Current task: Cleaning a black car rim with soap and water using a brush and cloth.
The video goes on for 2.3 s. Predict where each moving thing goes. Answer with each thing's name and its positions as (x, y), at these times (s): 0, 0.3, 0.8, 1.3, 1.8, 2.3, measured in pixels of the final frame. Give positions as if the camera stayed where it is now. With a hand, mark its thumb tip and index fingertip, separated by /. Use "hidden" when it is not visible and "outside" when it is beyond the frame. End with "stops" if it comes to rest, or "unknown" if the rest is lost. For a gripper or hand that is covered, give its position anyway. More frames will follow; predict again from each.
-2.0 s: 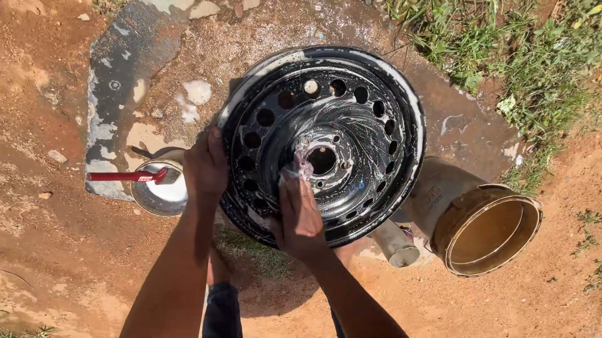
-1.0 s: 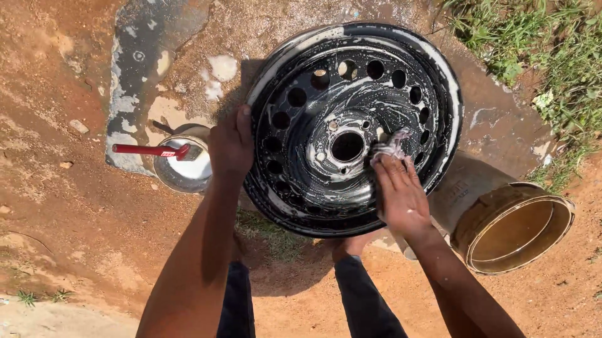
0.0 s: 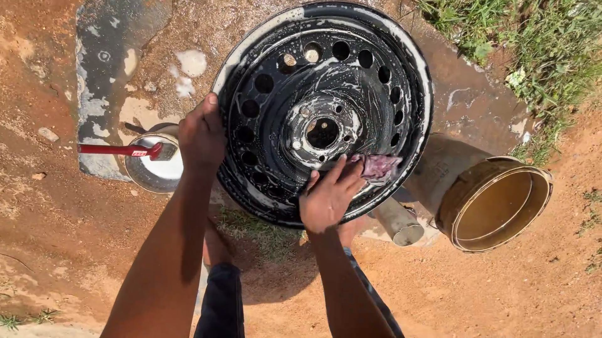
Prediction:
purple soapy cloth: (376, 167) (307, 184) (307, 242) (318, 227) (289, 236) (324, 271)
off-white cylindrical water cup: (399, 222) (399, 222) (399, 222) (425, 247) (455, 168) (450, 177)
left hand: (213, 97)/(223, 114) (258, 153)/(229, 130) (306, 218)/(303, 221) (318, 202)/(323, 194) (293, 225)/(291, 218) (323, 263)/(320, 256)
right hand: (321, 170)/(352, 155) (303, 211)/(301, 188) (398, 234)/(409, 224) (417, 262)/(416, 260) (456, 165)/(462, 154) (427, 129)/(427, 126)

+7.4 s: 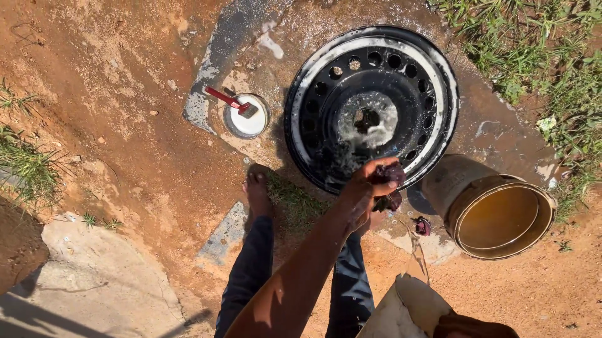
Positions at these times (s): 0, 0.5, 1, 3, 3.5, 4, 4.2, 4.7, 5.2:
purple soapy cloth: (388, 183) (452, 190) (456, 220) hidden hidden (275, 233) (295, 233) (344, 232) (389, 232)
off-white cylindrical water cup: hidden hidden (528, 262) hidden (407, 154) (326, 206) (347, 233) (336, 195) (523, 242)
left hand: (398, 176)/(399, 167) (455, 184)/(455, 172) (452, 222)/(459, 207) (400, 275)/(409, 276) (393, 167)/(374, 131) (290, 209)/(285, 180) (312, 239)/(300, 205) (353, 221)/(313, 182) (411, 248)/(399, 232)

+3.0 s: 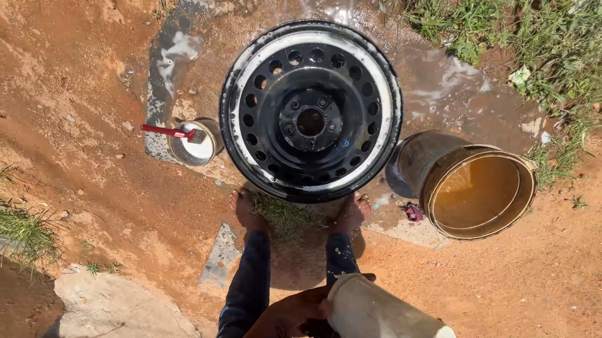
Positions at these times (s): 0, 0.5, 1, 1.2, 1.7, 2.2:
purple soapy cloth: hidden hidden (200, 267) (221, 262) (273, 251) (322, 240)
off-white cylindrical water cup: hidden (321, 155) (237, 233) (268, 254) (272, 208) (498, 210)
left hand: (332, 287)/(358, 278) (297, 177)/(282, 138) (202, 243)/(212, 206) (237, 266)/(232, 229) (269, 242)/(221, 211) (344, 253)/(335, 237)

